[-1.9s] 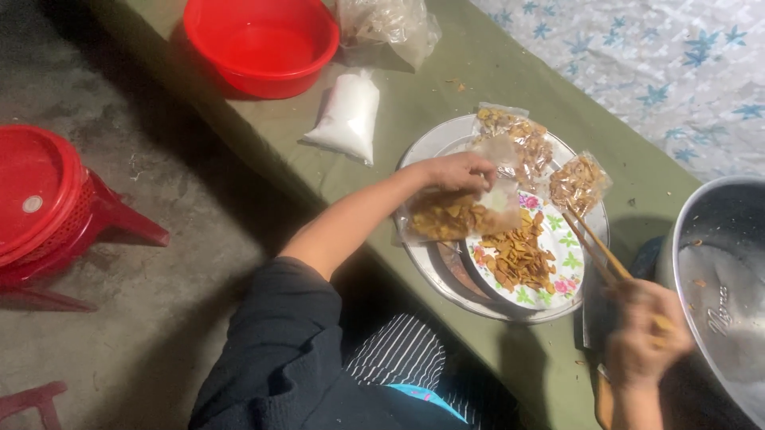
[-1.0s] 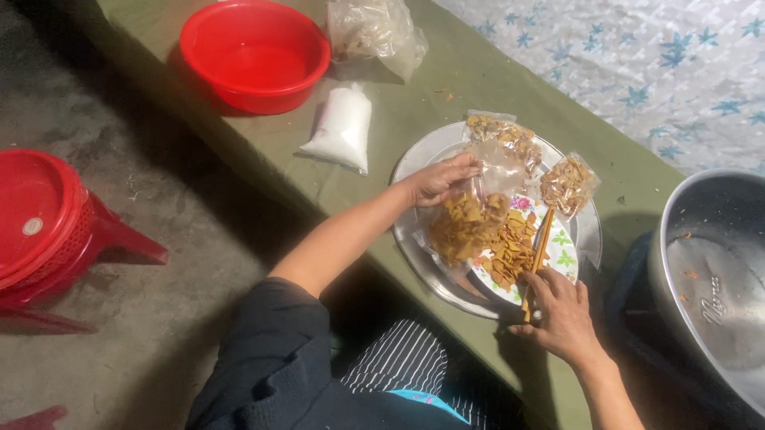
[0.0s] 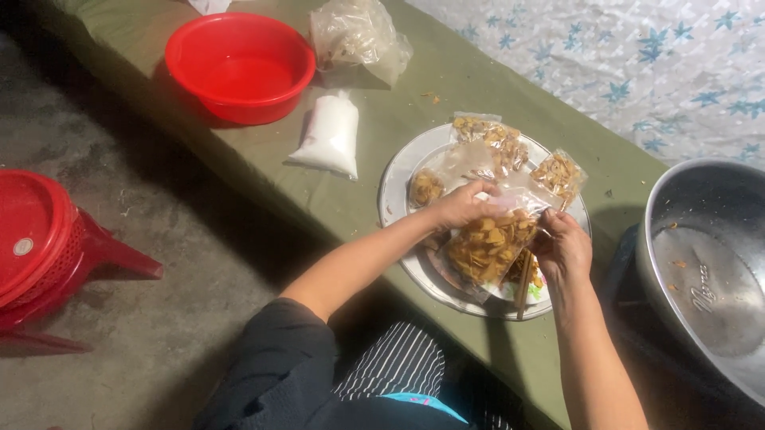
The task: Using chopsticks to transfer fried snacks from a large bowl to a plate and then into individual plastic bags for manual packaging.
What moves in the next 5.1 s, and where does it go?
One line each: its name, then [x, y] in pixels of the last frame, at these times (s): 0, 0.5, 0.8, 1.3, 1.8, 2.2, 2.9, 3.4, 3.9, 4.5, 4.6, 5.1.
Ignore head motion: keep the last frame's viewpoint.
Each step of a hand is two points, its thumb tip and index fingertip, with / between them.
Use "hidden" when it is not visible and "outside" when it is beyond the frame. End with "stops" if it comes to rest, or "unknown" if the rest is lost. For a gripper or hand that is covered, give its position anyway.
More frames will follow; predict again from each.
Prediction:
clear plastic bag of fried snacks: [493, 236] [493, 236] [496, 238] [509, 233] [504, 236] [503, 236] [503, 237] [496, 237] [494, 242] [496, 245] [496, 244] [500, 235]
left hand: [503, 213]/[500, 194] [481, 234]/[488, 185] [490, 230]/[495, 195] [488, 254]/[500, 218] [502, 209]/[499, 213] [505, 210]/[501, 205] [504, 196]/[500, 199] [505, 195]/[502, 200] [506, 197]/[496, 202] [508, 214]/[503, 209] [508, 214]/[504, 207] [497, 200]/[495, 201]
right hand: [545, 209]/[547, 210] [523, 218]/[541, 207] [514, 225]/[542, 205] [542, 209]/[550, 210] [553, 206]/[550, 218] [555, 207]/[553, 218] [560, 216]/[590, 201] [524, 233]/[539, 207] [526, 222]/[527, 225] [529, 215]/[531, 217] [528, 215]/[530, 217] [527, 216]/[530, 209]

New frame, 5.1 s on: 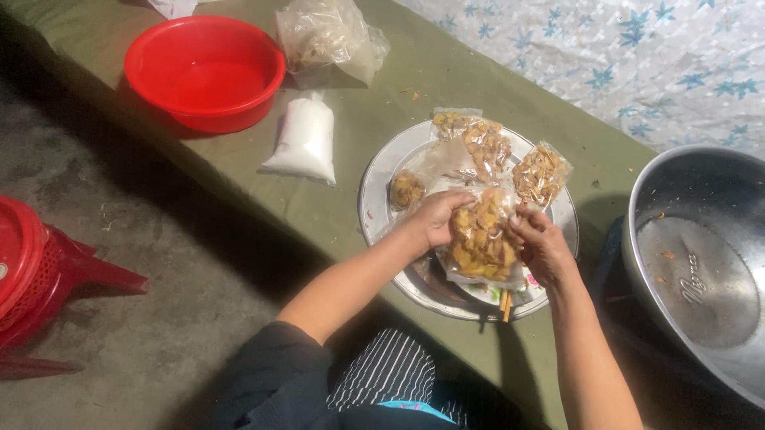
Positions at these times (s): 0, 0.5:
right hand: [508, 217]/[512, 208] [501, 238]/[509, 225]

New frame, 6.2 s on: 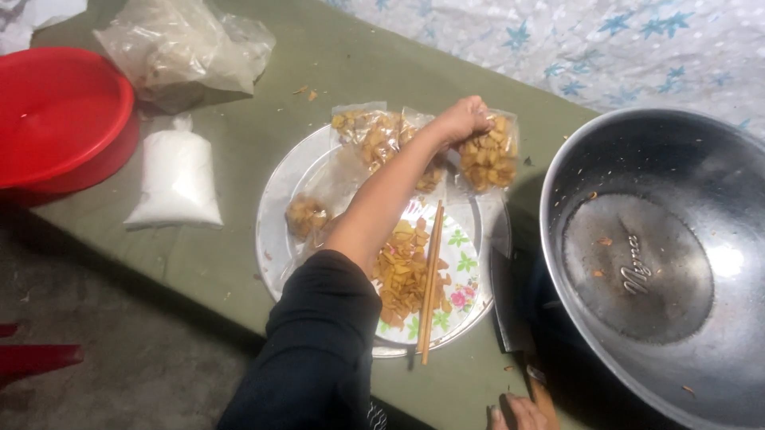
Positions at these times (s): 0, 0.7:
clear plastic bag of fried snacks: [488, 153] [373, 188]
left hand: [492, 123]/[484, 117] [332, 136]/[348, 148]

